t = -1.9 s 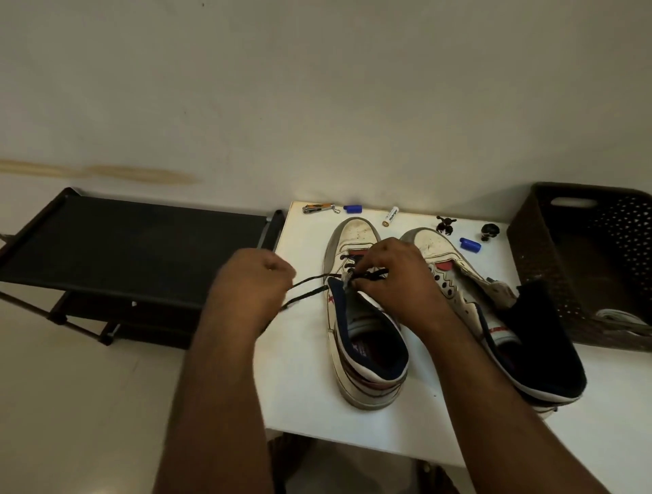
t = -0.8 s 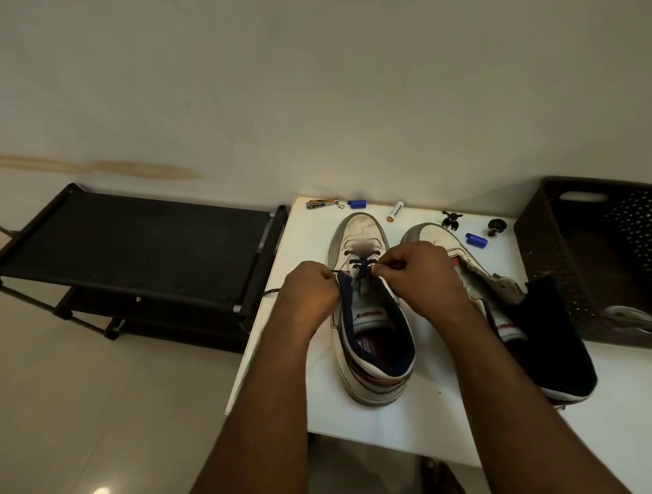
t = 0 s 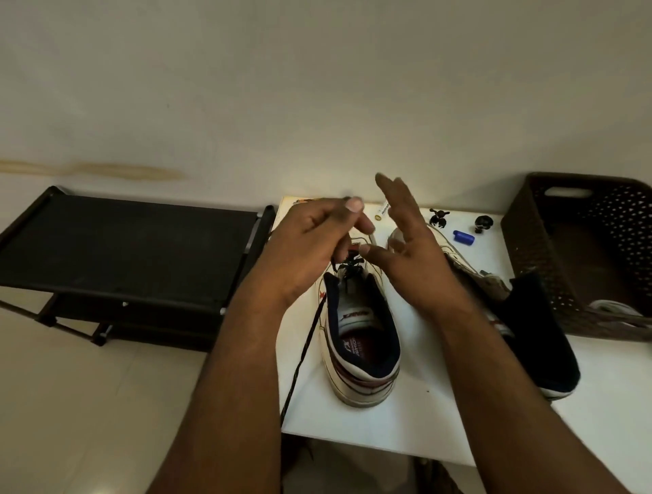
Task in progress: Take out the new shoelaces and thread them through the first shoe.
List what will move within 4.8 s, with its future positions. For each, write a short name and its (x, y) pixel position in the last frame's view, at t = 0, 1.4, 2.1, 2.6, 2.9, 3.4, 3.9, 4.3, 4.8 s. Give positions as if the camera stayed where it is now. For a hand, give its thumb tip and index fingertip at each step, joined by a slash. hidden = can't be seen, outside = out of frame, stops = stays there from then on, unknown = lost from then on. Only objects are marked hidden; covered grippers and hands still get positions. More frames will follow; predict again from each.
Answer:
black shoelace: (344, 269) (337, 250) (357, 259) (356, 258) (356, 258) (359, 256) (354, 258) (425, 229) (348, 257)
left hand: (355, 196)/(372, 227) (358, 251)/(363, 224) (354, 259)/(354, 255) (354, 260)/(351, 256) (352, 260)/(348, 255) (359, 263)/(355, 254) (351, 264)/(347, 237) (347, 264)/(339, 227) (345, 263)/(326, 219)
right hand: (358, 246)/(373, 177) (361, 239)/(364, 237) (370, 267)/(377, 252) (373, 266)/(379, 250) (386, 242)/(377, 254) (386, 255)/(376, 257) (386, 265)/(373, 255) (558, 125)/(564, 128) (383, 274)/(374, 278)

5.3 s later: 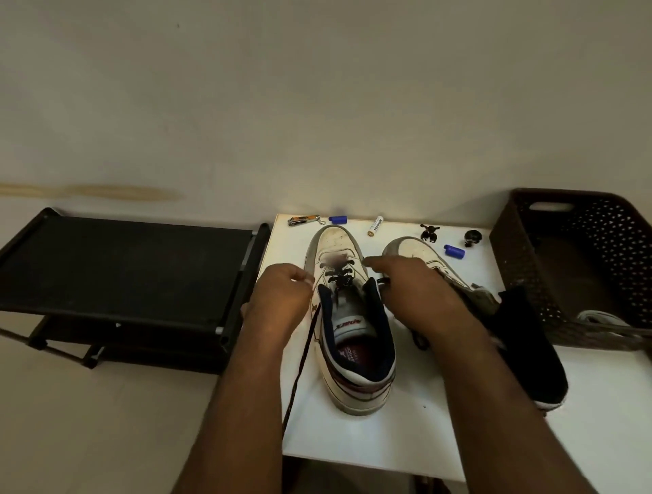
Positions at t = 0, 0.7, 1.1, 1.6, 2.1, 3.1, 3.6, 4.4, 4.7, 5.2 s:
white sneaker with navy lining: (350, 320) (350, 320) (364, 317) (338, 317) (340, 321) (343, 320) stops
black shoelace: (341, 278) (350, 273) (350, 272) (341, 271) (329, 286) (295, 283) (286, 274) (316, 277) (309, 331) (305, 314)
left hand: (312, 282)/(322, 280) (323, 252)/(316, 264) (340, 287)/(340, 285) (320, 281)/(327, 285) (321, 291)/(323, 291) (226, 241)/(201, 213) (144, 245)/(147, 237) (298, 260)/(306, 270) (306, 316)/(312, 337) (303, 290)/(310, 293)
right hand: (380, 282)/(360, 256) (399, 235)/(396, 246) (361, 256)/(381, 264) (344, 274)/(346, 263) (330, 286)/(335, 265) (338, 278)/(325, 263) (336, 282)/(329, 272) (335, 284)/(337, 276) (356, 277)/(350, 271) (357, 280)/(346, 271)

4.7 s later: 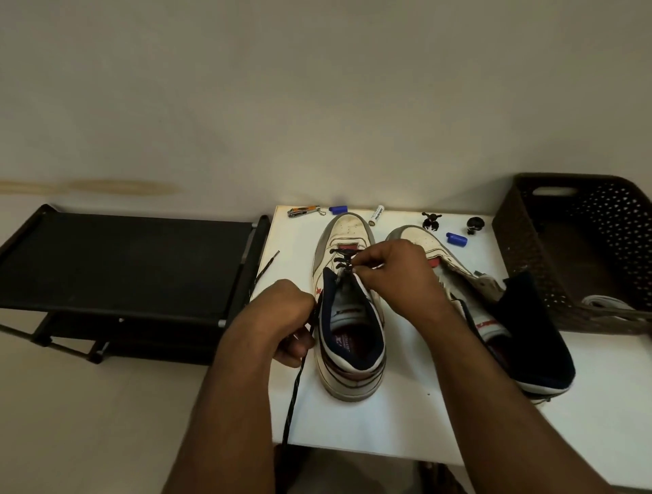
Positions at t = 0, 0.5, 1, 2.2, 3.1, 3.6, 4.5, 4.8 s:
white sneaker with navy lining: (348, 309) (349, 309) (351, 308) (351, 308) (362, 307) stops
black shoelace: (312, 321) (308, 304) (317, 290) (348, 242) (354, 261) stops
left hand: (309, 306)/(315, 327) (305, 280)/(312, 284) (364, 208)/(374, 169) (357, 259)/(363, 216) (353, 266)/(358, 264) (354, 268)/(356, 269) stops
right hand: (358, 266)/(352, 260) (360, 269)/(348, 260) (343, 244)/(340, 198) (357, 244)/(359, 242) (368, 276)/(371, 252) stops

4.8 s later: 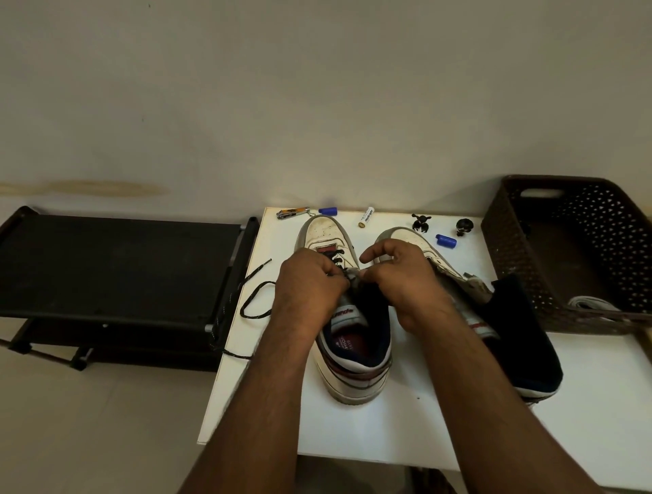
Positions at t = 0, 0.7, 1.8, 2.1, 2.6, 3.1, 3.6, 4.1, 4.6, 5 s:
white sneaker with navy lining: (346, 312) (351, 312) (348, 312) (341, 312) (339, 310) (350, 304) (351, 306) (350, 307) (349, 305) (339, 300)
black shoelace: (338, 262) (341, 262) (335, 266) (387, 262) (334, 262) (338, 260) (343, 264) (349, 265) (341, 259) (339, 249)
left hand: (340, 271)/(343, 273) (345, 272)/(349, 278) (326, 279)/(332, 226) (320, 277)/(325, 221) (312, 260)/(329, 233) (326, 285)/(330, 283) (301, 269)/(297, 275) (338, 246)/(330, 268) (320, 259)/(318, 272) (313, 255)/(312, 256)
right hand: (357, 281)/(359, 259) (359, 277)/(367, 257) (370, 278)/(361, 278) (560, 154)/(552, 168) (366, 266)/(356, 267) (381, 267)/(356, 251) (433, 248)/(421, 250) (428, 233)/(413, 219) (367, 230)/(356, 230) (335, 255)/(339, 245)

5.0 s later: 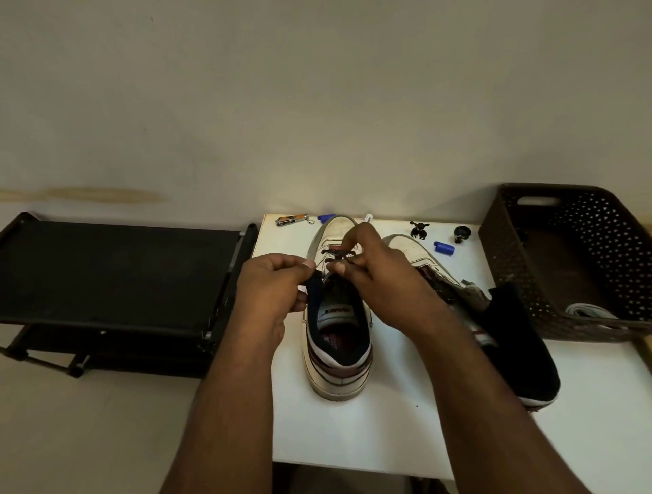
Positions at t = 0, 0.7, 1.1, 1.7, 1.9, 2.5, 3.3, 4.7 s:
white sneaker with navy lining: (337, 308) (336, 308) (335, 310) (336, 308) (337, 308) (337, 309) (339, 310) (349, 317)
black shoelace: (337, 257) (329, 261) (330, 260) (326, 264) (331, 260) (290, 275) (297, 281) (336, 273)
left hand: (311, 262)/(310, 263) (312, 259)/(310, 257) (316, 268)/(312, 253) (316, 273)/(320, 258) (313, 276)/(322, 256) (148, 270)/(126, 249) (182, 234)/(158, 225) (306, 308)/(332, 284)
right hand: (334, 262)/(338, 253) (328, 270)/(324, 274) (324, 270)/(325, 270) (327, 291)/(317, 282) (331, 280)/(318, 274) (332, 274)/(332, 261) (343, 270)/(356, 243) (376, 284)/(377, 264)

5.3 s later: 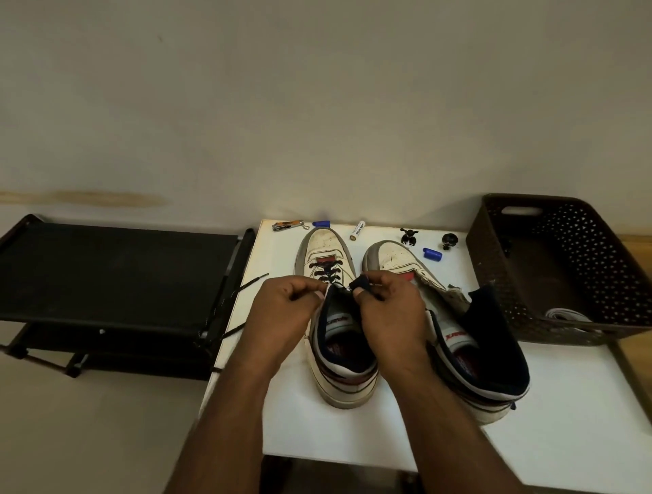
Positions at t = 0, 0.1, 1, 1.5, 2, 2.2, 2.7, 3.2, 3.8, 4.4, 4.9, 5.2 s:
white sneaker with navy lining: (337, 318) (337, 318) (334, 322) (334, 322) (334, 322) (334, 322) (330, 319) (324, 318) (322, 316) stops
black shoelace: (327, 273) (327, 273) (346, 280) (337, 256) (337, 264) (335, 271) (327, 271) (323, 271) (325, 278) (319, 278) (316, 274) (316, 273)
left hand: (317, 290)/(333, 282) (329, 293)/(337, 284) (358, 263)/(361, 205) (324, 256)/(324, 218) (352, 279)/(349, 223) (330, 272)/(336, 256) (335, 284)/(336, 274) (335, 285)/(337, 275) (330, 290)/(316, 259) (325, 285)/(308, 251) (292, 263)/(281, 266) (303, 281)/(284, 284)
right hand: (358, 287)/(357, 270) (362, 286)/(359, 271) (339, 282)/(327, 250) (348, 260)/(347, 254) (346, 261)/(344, 257) (361, 250)/(364, 255) (339, 295)/(347, 270) (346, 291)/(344, 276) (388, 259)/(379, 242) (348, 269)/(345, 290) (348, 271)/(341, 284) (338, 276)/(340, 291)

